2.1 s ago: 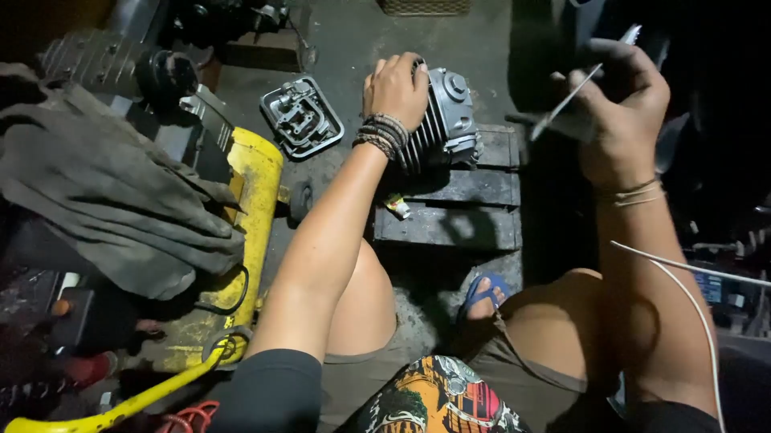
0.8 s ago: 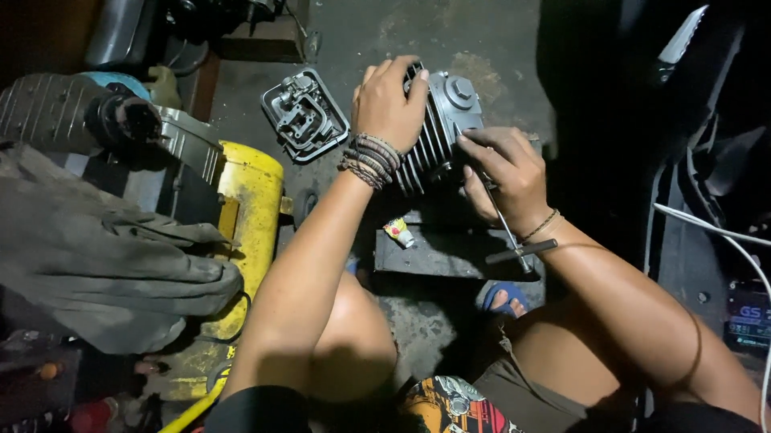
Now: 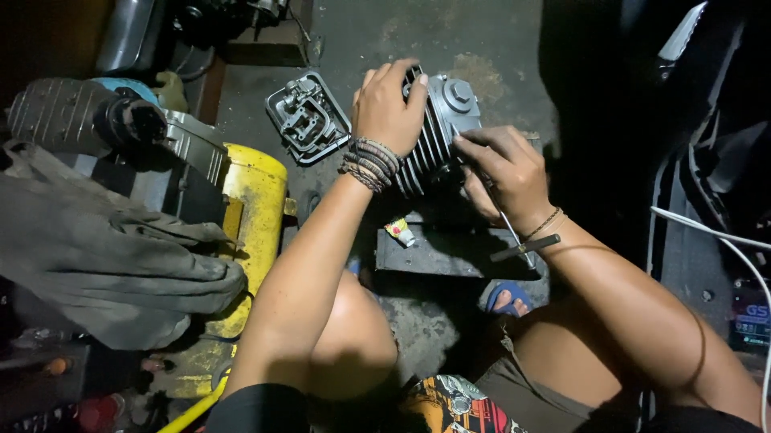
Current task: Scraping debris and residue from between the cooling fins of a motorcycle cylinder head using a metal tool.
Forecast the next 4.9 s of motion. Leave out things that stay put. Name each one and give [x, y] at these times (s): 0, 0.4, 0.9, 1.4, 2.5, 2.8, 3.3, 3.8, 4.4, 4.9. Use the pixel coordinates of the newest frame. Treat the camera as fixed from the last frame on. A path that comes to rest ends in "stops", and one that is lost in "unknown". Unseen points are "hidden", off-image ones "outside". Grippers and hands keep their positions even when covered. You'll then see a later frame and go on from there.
metal T-handle wrench: [504, 218] [499, 219] [497, 220] [505, 214] [508, 213] [511, 212] [511, 212] [511, 214] [513, 214] [518, 213]

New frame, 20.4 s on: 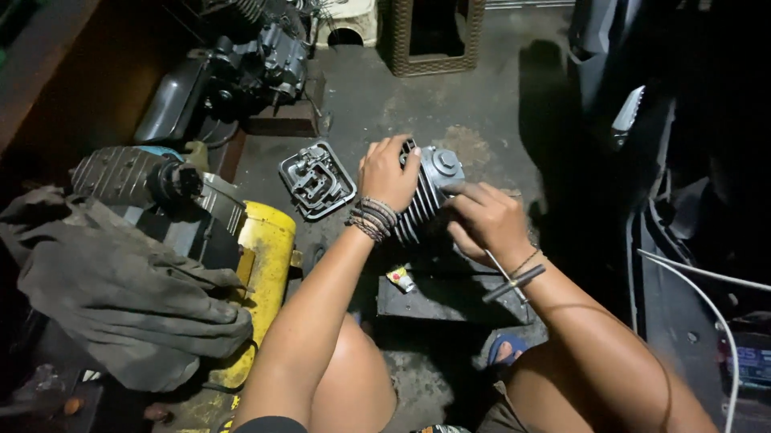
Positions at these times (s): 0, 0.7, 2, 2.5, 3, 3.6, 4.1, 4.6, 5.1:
metal T-handle wrench: [494, 259] [507, 252] [495, 257] [490, 258] [499, 253] [497, 250] [498, 256] [498, 254] [512, 248]

